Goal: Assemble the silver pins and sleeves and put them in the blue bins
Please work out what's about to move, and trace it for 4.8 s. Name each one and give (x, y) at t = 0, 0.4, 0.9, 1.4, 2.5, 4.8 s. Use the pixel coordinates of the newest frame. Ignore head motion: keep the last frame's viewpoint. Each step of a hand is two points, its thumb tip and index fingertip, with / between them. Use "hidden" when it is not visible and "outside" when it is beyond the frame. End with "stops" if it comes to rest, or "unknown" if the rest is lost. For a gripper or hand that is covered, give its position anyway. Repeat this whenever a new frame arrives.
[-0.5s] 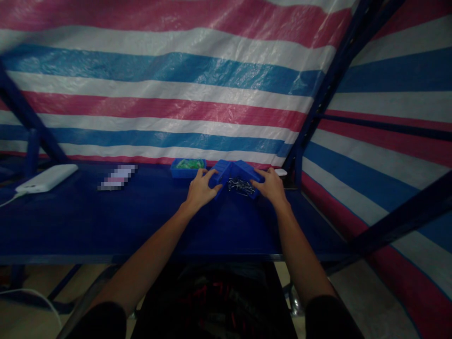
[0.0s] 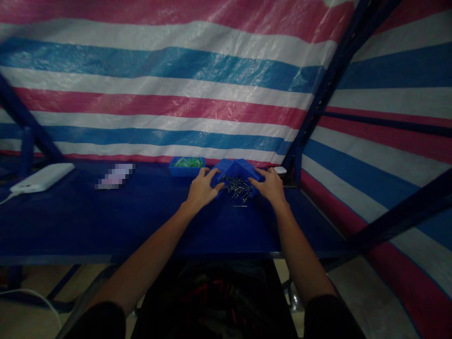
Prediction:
blue plastic bin: (246, 172) (250, 174) (248, 173) (260, 169) (256, 166) (255, 167)
left hand: (222, 184)/(220, 171) (220, 186)/(221, 173) (217, 182)/(217, 169) (217, 161)/(216, 153) (242, 179)/(243, 177) (214, 196)/(217, 195)
right hand: (250, 178)/(255, 168) (255, 180)/(260, 170) (256, 184)/(258, 173) (269, 171)/(272, 162) (266, 163)/(268, 164) unknown

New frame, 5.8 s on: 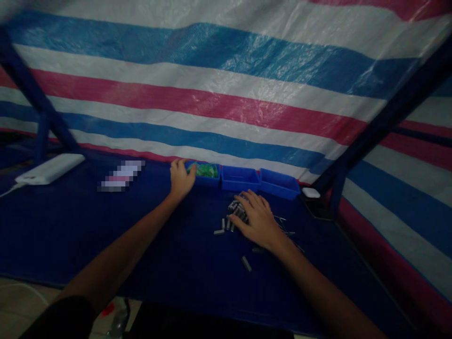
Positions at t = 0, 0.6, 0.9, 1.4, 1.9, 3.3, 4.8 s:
blue plastic bin: (202, 174) (203, 175) (201, 175) (215, 189) (221, 201) (189, 177) (195, 173)
pile of silver pins: (274, 223) (279, 231) stops
pile of silver sleeves: (233, 217) (238, 215) (238, 215) (230, 227) stops
bunch of small green bags: (205, 170) (203, 170) (202, 170) (232, 203) (234, 214) (220, 205) (221, 205)
left hand: (197, 168)/(191, 161) (190, 185)/(182, 160) (189, 182)/(181, 155) (223, 199)/(226, 152) (238, 202)/(252, 189) (178, 178)/(182, 166) (222, 180)/(227, 171)
right hand: (233, 215)/(236, 197) (244, 198)/(244, 198) (245, 200)/(243, 201) (229, 219)/(242, 189) (233, 215)/(235, 205) (256, 205)/(248, 202) (255, 185)/(260, 177)

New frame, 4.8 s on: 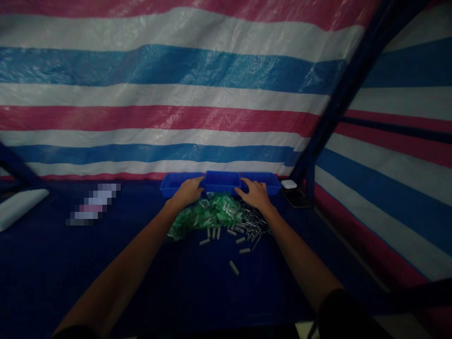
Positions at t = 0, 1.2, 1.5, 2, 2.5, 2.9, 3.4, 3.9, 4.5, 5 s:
bunch of small green bags: (207, 214) (211, 230) (191, 266) stops
small green plastic bag: hidden hidden (220, 211) (214, 212) (208, 208) (180, 190) (175, 193) (169, 195) stops
small green plastic bag: hidden hidden hidden hidden hidden hidden hidden (197, 201) (214, 198) (209, 207)
left hand: (204, 190)/(208, 179) (213, 213)/(215, 213) (212, 204)/(218, 217) (210, 209)/(216, 204) (206, 200)/(207, 213) (181, 190)/(180, 196) (189, 195)/(190, 196) (200, 206)/(195, 193) (208, 212)/(214, 206) (205, 204)/(202, 207)
right hand: (236, 188)/(241, 179) (227, 212)/(225, 199) (227, 203)/(229, 205) (216, 207)/(218, 214) (225, 209)/(213, 200) (222, 208)/(214, 200) (217, 211)/(212, 208) (220, 208)/(216, 208) (222, 202)/(225, 188) (222, 210)/(212, 208)

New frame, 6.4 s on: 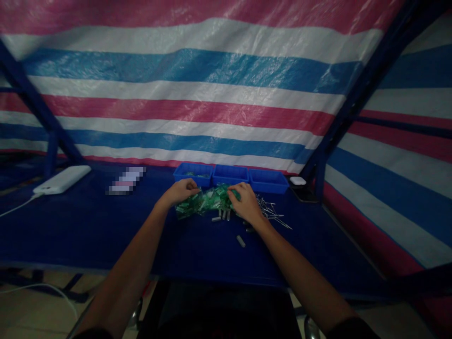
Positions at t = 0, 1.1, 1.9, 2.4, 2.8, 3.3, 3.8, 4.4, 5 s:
small green plastic bag: hidden hidden hidden hidden hidden (225, 189) (233, 183) (197, 167) (198, 169)
left hand: (198, 191)/(195, 188) (223, 189)/(224, 196) (209, 188)/(207, 190) (196, 161)/(196, 161) (209, 196)/(208, 191) (215, 185)/(215, 186) (225, 191)/(227, 192) (195, 170)/(196, 173) (220, 185)/(221, 189)
right hand: (229, 192)/(226, 190) (233, 189)/(231, 178) (228, 193)/(227, 182) (227, 193)/(225, 189) (230, 191)/(228, 188) (237, 178)/(225, 191) (240, 183)/(239, 182) (239, 189)/(232, 187) (239, 189)/(232, 188)

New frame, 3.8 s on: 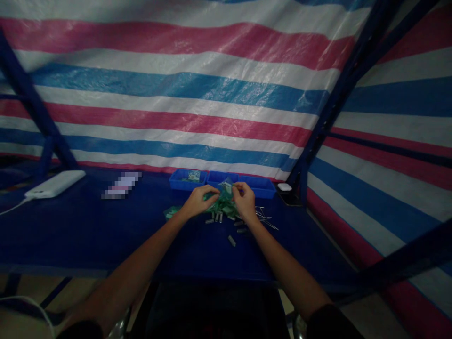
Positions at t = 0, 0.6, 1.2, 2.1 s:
small green plastic bag: (226, 188) (194, 173) stops
small green plastic bag: hidden hidden (220, 197) (231, 189)
left hand: (219, 195)/(221, 197) (191, 176)/(192, 179) (215, 191)/(215, 194) (226, 193)/(229, 198)

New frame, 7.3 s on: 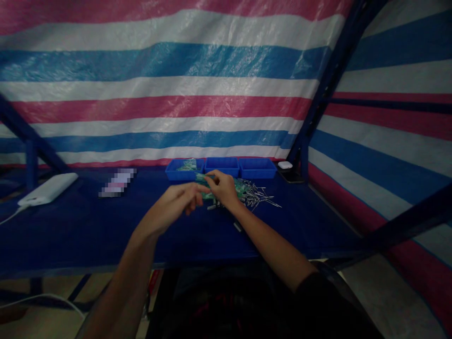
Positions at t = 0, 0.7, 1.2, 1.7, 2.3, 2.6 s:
small green plastic bag: (202, 179) (186, 162) (188, 164) stops
left hand: (195, 185)/(201, 191) (184, 161)/(180, 162) (185, 166)/(183, 163) (190, 172)/(184, 163) (192, 174)/(183, 164) (200, 187)/(192, 186)
right hand: (205, 178)/(204, 177) (226, 163)/(223, 162) (223, 163)/(220, 166) (216, 171)/(213, 174) (267, 152)/(267, 151) unknown

